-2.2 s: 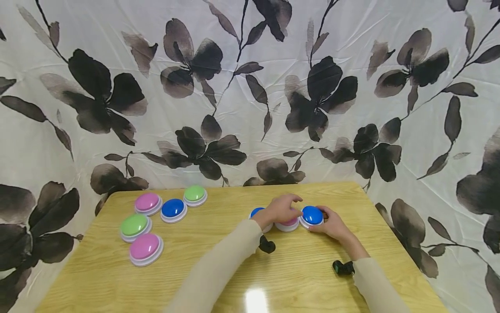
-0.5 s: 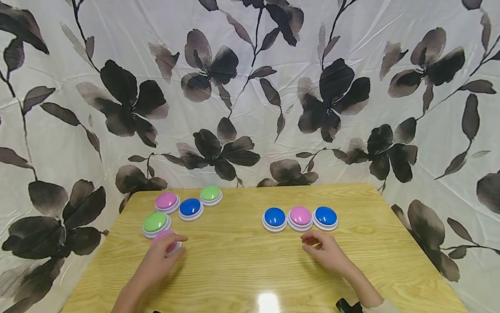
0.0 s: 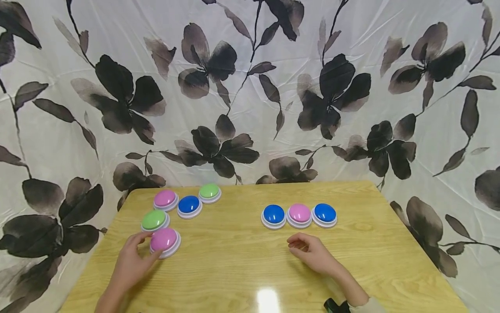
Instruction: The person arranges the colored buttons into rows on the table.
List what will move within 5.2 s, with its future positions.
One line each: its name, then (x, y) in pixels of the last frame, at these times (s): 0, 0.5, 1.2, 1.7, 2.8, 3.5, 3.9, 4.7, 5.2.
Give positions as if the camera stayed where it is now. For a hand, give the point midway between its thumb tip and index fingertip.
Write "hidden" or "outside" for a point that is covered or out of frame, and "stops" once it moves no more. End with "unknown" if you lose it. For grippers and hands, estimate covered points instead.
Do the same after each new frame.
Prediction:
pink button with white base: (165, 241) (166, 239) (168, 237) (168, 238) (196, 240) (219, 245) (235, 244) (257, 242) (267, 237)
left hand: (153, 240) (155, 240) (161, 236) (162, 237) (191, 241) (213, 246) (229, 245) (251, 243) (260, 238)
right hand: (280, 244) (276, 248) (268, 249) (264, 250) (258, 248) (253, 247) (254, 241) (254, 241) (259, 237)

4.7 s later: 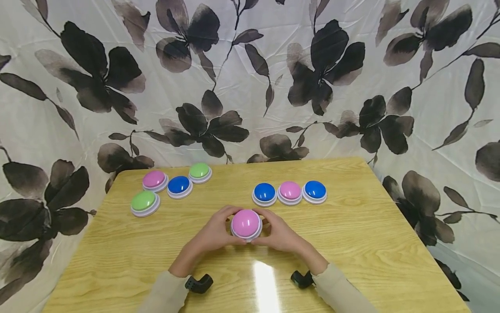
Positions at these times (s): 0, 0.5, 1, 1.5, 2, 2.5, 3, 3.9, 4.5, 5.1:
pink button with white base: (246, 224) (256, 220) (275, 205) (297, 192) (315, 185) (327, 181) (337, 176) (341, 179) (340, 184) (340, 186)
left hand: (241, 225) (250, 220) (267, 207) (288, 194) (304, 187) (316, 183) (323, 177) (328, 179) (326, 184) (326, 186)
right hand: (244, 223) (249, 220) (267, 207) (288, 194) (305, 187) (320, 183) (328, 176) (333, 180) (332, 185) (331, 187)

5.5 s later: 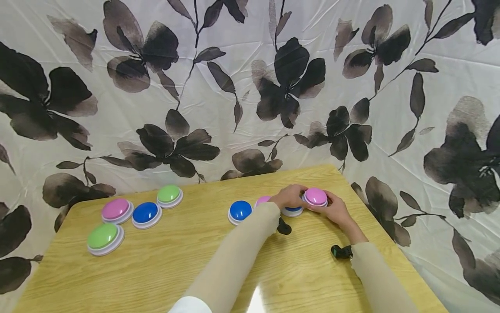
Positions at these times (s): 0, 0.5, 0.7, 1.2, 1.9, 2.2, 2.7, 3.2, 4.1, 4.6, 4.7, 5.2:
left hand: (302, 197) (302, 198) (302, 199) (301, 198) (301, 198) (302, 198) (294, 192) (267, 195) (217, 221) (170, 236) (157, 237) (104, 233)
right hand: (307, 198) (307, 199) (307, 200) (307, 200) (308, 200) (309, 200) (310, 194) (288, 191) (229, 219) (215, 237) (214, 238) (217, 242)

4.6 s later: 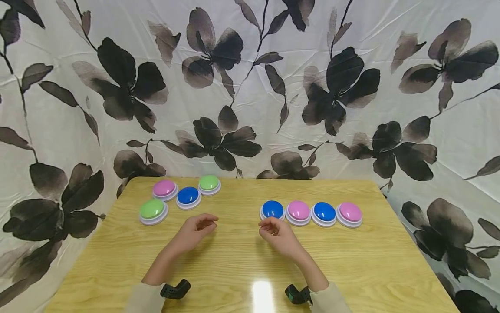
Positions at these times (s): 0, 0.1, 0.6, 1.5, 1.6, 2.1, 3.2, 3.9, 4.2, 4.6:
green button with white base: (153, 210) (153, 210) (153, 210) (156, 206) (156, 206) (156, 207) (181, 219) (205, 230) (220, 234) (236, 238)
left hand: (211, 221) (199, 219) (156, 209) (147, 204) (149, 204) (150, 207) (175, 217) (201, 228) (215, 232) (231, 236)
right hand: (252, 227) (251, 228) (253, 233) (252, 231) (253, 232) (253, 238) (260, 241) (262, 243) (260, 243) (257, 238)

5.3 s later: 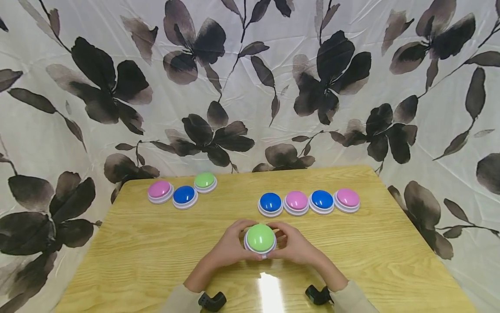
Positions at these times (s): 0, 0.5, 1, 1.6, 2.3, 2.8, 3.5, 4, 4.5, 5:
green button with white base: (260, 239) (272, 234) (276, 230) stops
left hand: (254, 239) (265, 234) (268, 231) (267, 229) (266, 228) (266, 227) (264, 227) (265, 227) (264, 227) (250, 225)
right hand: (257, 238) (265, 235) (269, 231) (268, 231) (268, 229) (268, 228) (269, 229) (270, 229) (283, 218) (288, 210)

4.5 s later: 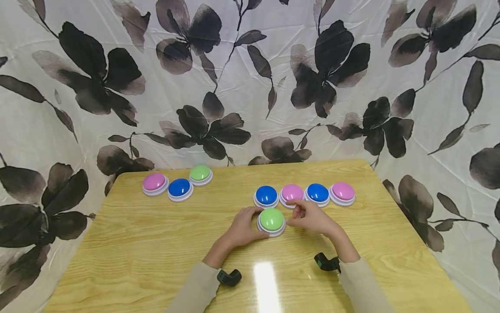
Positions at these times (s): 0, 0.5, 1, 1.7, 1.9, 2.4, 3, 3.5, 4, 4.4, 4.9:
blue button with white base: (180, 189) (180, 189) (180, 189) (180, 189) (180, 189) (180, 188) (180, 188) (179, 190) (181, 196) (191, 204) (205, 220)
left hand: (260, 220) (246, 219) (206, 220) (168, 200) (167, 196) (169, 189) (172, 191) (172, 191) (174, 197) (183, 205) (197, 219)
right hand: (278, 212) (284, 204) (268, 208) (259, 213) (261, 214) (263, 214) (261, 217) (258, 218) (255, 218) (250, 218) (240, 226)

